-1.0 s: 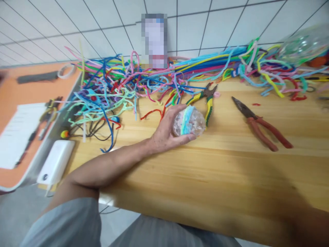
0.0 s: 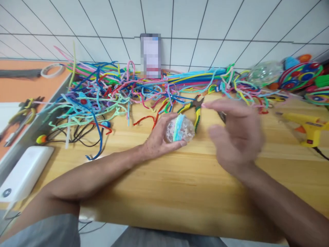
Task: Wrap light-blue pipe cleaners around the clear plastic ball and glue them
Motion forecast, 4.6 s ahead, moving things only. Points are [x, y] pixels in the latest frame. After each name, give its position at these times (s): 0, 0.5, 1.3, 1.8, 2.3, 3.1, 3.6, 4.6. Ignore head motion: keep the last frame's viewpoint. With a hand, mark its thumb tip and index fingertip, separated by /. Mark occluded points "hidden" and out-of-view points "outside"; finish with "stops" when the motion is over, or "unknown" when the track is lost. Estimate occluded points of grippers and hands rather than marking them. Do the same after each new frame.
left hand: [185, 145]/[179, 115] [185, 143]/[179, 114] [183, 138]/[173, 112] [184, 139]/[175, 112] [184, 140]/[176, 113] stops
right hand: [202, 127]/[201, 120] [194, 140]/[194, 144] [179, 147]/[179, 151] [200, 154]/[199, 159] [196, 157]/[197, 162] [223, 131]/[224, 131] [227, 132]/[225, 136] [227, 111]/[228, 110]

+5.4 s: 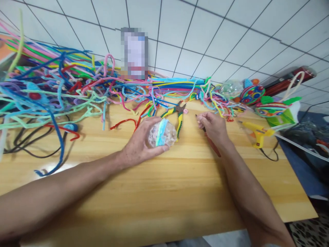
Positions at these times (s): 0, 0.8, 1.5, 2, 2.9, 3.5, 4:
right hand: [198, 117]/[197, 120] [237, 127]/[234, 132] [242, 130]/[242, 130] [242, 133]/[246, 132] [218, 141]/[216, 138] [213, 139]/[212, 142] [228, 142]/[228, 145]

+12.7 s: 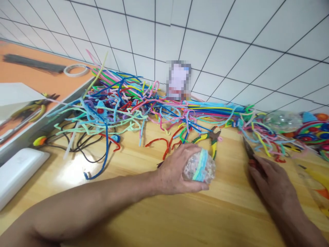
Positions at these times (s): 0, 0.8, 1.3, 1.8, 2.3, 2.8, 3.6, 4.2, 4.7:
clear plastic ball wrapped with light-blue pipe cleaners: [199, 167] [201, 164] [203, 165] [203, 164] [203, 165] [204, 168] [200, 179] [201, 180] [203, 172]
left hand: [207, 193]/[204, 149] [210, 188]/[205, 148] [208, 188]/[207, 150] [206, 186]/[207, 150] [207, 188]/[208, 148] [204, 183]/[205, 150] [206, 181]/[205, 162] [207, 179]/[212, 166] [202, 177]/[203, 148]
right hand: [248, 165]/[248, 156] [222, 167]/[221, 171] [230, 185]/[224, 155] [202, 189]/[214, 152] [198, 180]/[215, 157] [197, 190]/[215, 156] [194, 200]/[208, 168] [191, 200]/[214, 164] [192, 191]/[211, 156]

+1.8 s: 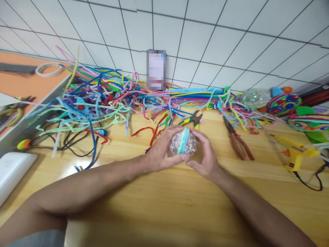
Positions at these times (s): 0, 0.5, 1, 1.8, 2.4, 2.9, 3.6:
clear plastic ball wrapped with light-blue pipe cleaners: [184, 143] [183, 143] [184, 146] [181, 155] [181, 155] [183, 148] [190, 135]
left hand: [187, 160]/[185, 130] [188, 162]/[185, 127] [185, 158]/[184, 130] [185, 155]/[184, 140] [186, 153]/[189, 142] [180, 152]/[182, 129] [175, 138]/[179, 128]
right hand: [184, 163]/[193, 131] [183, 158]/[191, 134] [181, 165]/[192, 134] [178, 174]/[184, 143] [176, 174]/[190, 139] [177, 167]/[189, 134] [184, 149]/[198, 124]

